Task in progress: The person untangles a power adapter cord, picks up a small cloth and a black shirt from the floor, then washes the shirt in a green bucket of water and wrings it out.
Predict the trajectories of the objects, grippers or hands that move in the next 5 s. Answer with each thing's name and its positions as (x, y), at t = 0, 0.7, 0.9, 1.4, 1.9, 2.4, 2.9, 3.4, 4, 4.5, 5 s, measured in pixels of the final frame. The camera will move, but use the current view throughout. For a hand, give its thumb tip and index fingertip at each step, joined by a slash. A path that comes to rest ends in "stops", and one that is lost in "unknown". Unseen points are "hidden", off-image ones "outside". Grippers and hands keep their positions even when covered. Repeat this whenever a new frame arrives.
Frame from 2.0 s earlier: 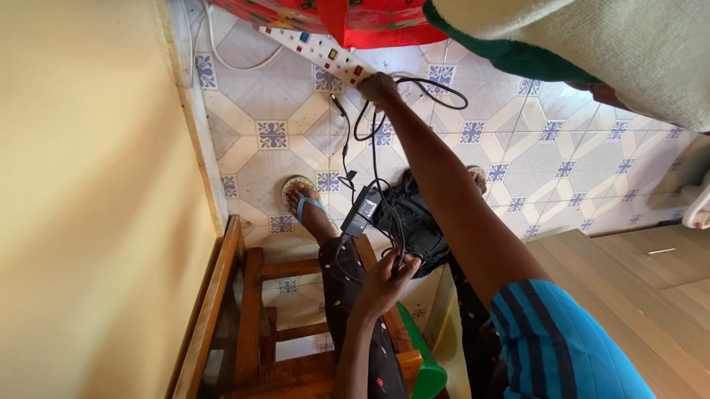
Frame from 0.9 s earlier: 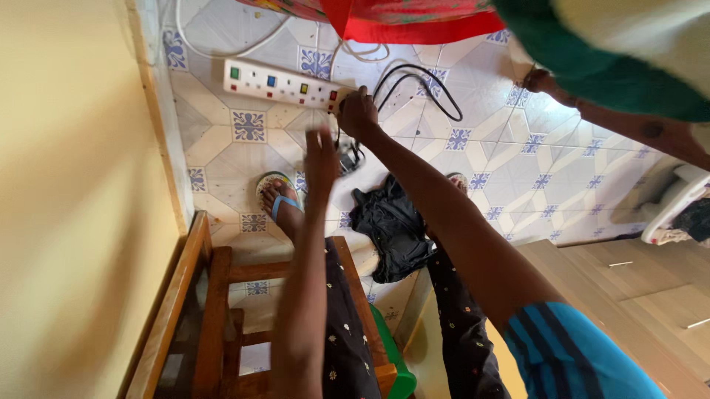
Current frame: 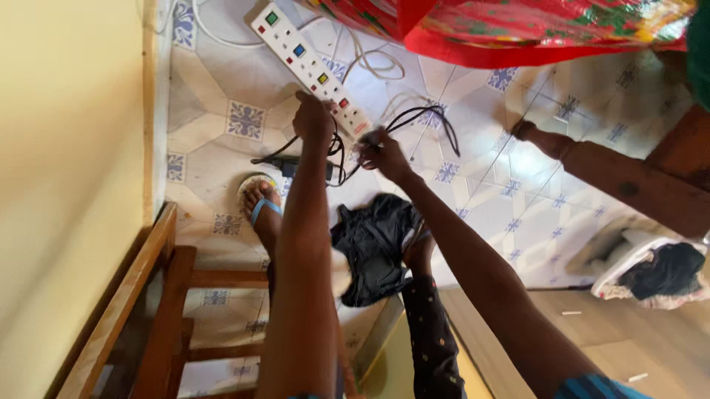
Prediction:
black power adapter with cord: (331, 170) outside outside hidden hidden hidden hidden hidden hidden hidden hidden
left hand: (328, 101)/(301, 98) outside outside unknown
right hand: (375, 136)/(367, 136) (464, 326)/(428, 302) outside unknown

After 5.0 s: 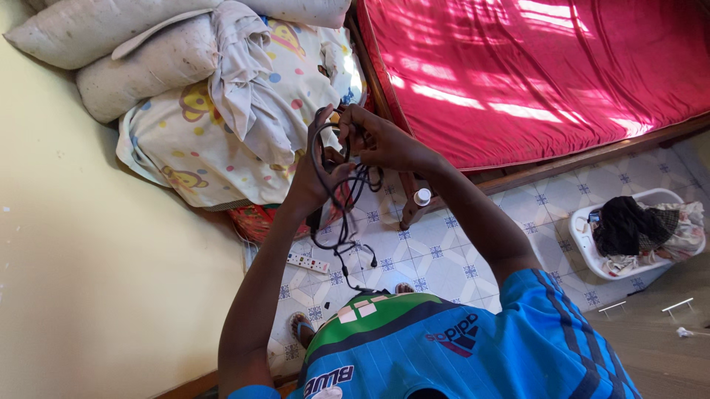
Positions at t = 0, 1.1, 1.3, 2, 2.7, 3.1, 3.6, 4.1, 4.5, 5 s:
black power adapter with cord: (333, 183) (311, 216) (310, 192) (508, 42) (506, 33) (525, 15) (544, 24) (509, 22) outside (541, 0)
left hand: (353, 168)/(328, 107) (321, 174)/(310, 143) (309, 147)/(299, 119) outside (529, 28)/(533, 16) outside outside outside outside outside
right hand: (349, 162)/(343, 139) (423, 70)/(419, 66) (509, 38)/(507, 40) unknown

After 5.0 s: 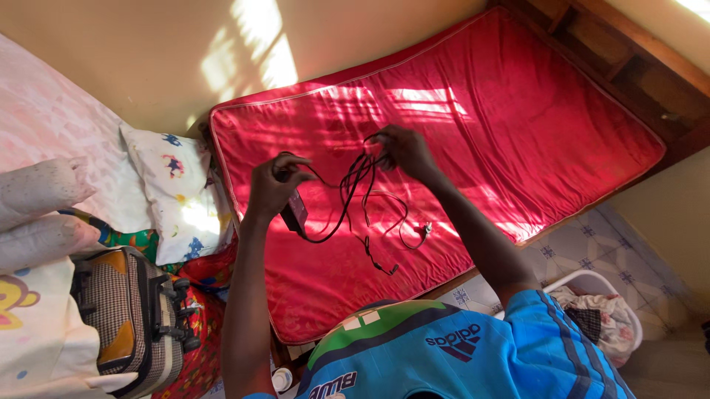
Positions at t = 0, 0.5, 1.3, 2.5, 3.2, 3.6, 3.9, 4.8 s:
black power adapter with cord: (295, 208) (334, 221) (344, 208) (269, 202) (347, 229) (367, 230) (338, 210) (338, 217)
left hand: (307, 178)/(309, 166) (321, 210)/(325, 217) (344, 187)/(304, 164) (246, 156)/(252, 120) (337, 217)/(327, 197) (352, 198)/(368, 197) (324, 195)/(326, 204) (298, 180)/(296, 182)
right hand: (381, 137)/(375, 140) (399, 120)/(389, 127) (396, 114)/(386, 128) (403, 194)/(395, 200) (350, 143)/(349, 154) (364, 118)/(358, 127) (427, 105)/(419, 112) (350, 184)/(344, 188)

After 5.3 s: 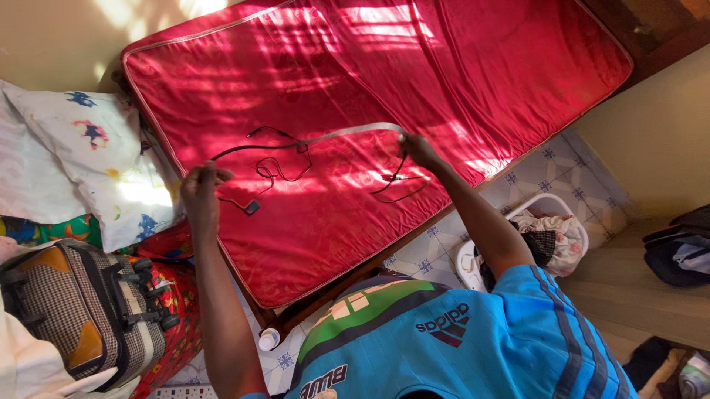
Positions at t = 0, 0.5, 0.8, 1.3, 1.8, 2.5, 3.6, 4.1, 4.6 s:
black power adapter with cord: (257, 199) (269, 214) (289, 197) (278, 211) (278, 219) (278, 217) (275, 215) (280, 207) (282, 207)
left hand: (210, 166)/(218, 175) (326, 165)/(311, 178) (301, 133)/(310, 146) (112, 121)/(117, 120) (305, 145)/(279, 97) (221, 89)/(242, 111) (307, 149)/(305, 169) (270, 134)/(291, 140) (257, 126)/(265, 119)
right hand: (395, 141)/(393, 144) (350, 65)/(350, 86) (311, 72)/(293, 86) (339, 188)/(344, 191) (347, 94)/(353, 119) (306, 112)/(316, 113) (296, 155)/(295, 144) (311, 128)/(312, 133) (307, 127)/(292, 129)

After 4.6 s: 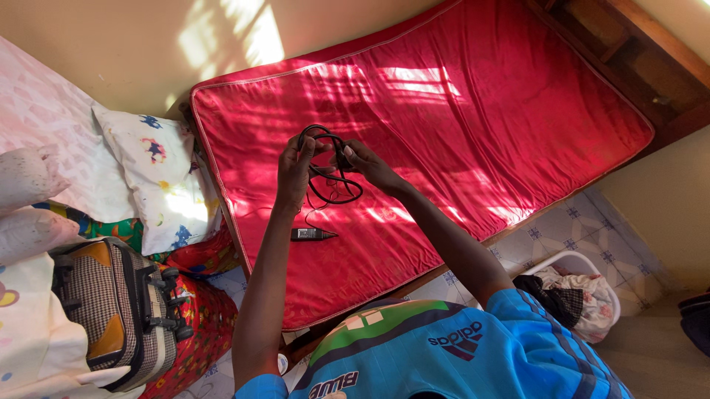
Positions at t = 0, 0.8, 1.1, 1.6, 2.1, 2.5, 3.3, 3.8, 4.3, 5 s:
black power adapter with cord: (317, 216) (323, 201) (335, 206) (339, 212) (323, 209) (340, 187) (319, 195) (337, 207) (340, 195) (337, 183)
left hand: (308, 142)/(315, 138) (280, 150)/(291, 153) (318, 174)/(329, 178) (357, 172)/(370, 181) (317, 164)/(327, 169) (377, 176)/(372, 154) (298, 148)/(303, 150) (352, 199)/(337, 176) (347, 165)/(344, 166) (337, 154)/(337, 153)
right hand: (349, 149)/(335, 151) (373, 157)/(366, 157) (389, 144)/(389, 144) (357, 161)/(357, 156) (379, 149)/(381, 155) (376, 110)/(374, 125) (333, 172)/(327, 157) (340, 181)/(333, 174) (342, 161)/(320, 104) (323, 124)/(325, 114)

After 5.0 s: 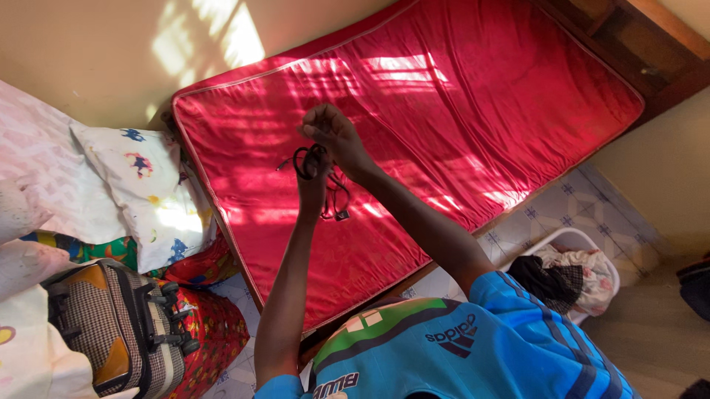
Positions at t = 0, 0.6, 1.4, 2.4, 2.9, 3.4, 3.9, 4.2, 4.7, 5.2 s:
black power adapter with cord: (331, 188) (301, 190) (340, 219) (323, 189) (319, 194) (290, 184) (257, 204) (315, 204) (338, 204) (297, 198)
left hand: (328, 159)/(328, 157) (249, 155)/(256, 153) (261, 212)/(295, 193) (334, 189)/(313, 171) (335, 185)/(335, 185) (252, 154)/(257, 166) (198, 169)/(207, 171) (329, 210)/(317, 189) (348, 195)/(347, 181) (310, 191)/(304, 181)
right hand: (312, 131)/(312, 120) (323, 202)/(323, 189) (324, 202)/(328, 191) (328, 137)/(320, 137) (302, 119)/(298, 129) (346, 172)/(323, 187) (378, 217)/(379, 219) (360, 205)/(349, 188) (347, 192)/(330, 174) (374, 169)/(375, 172)

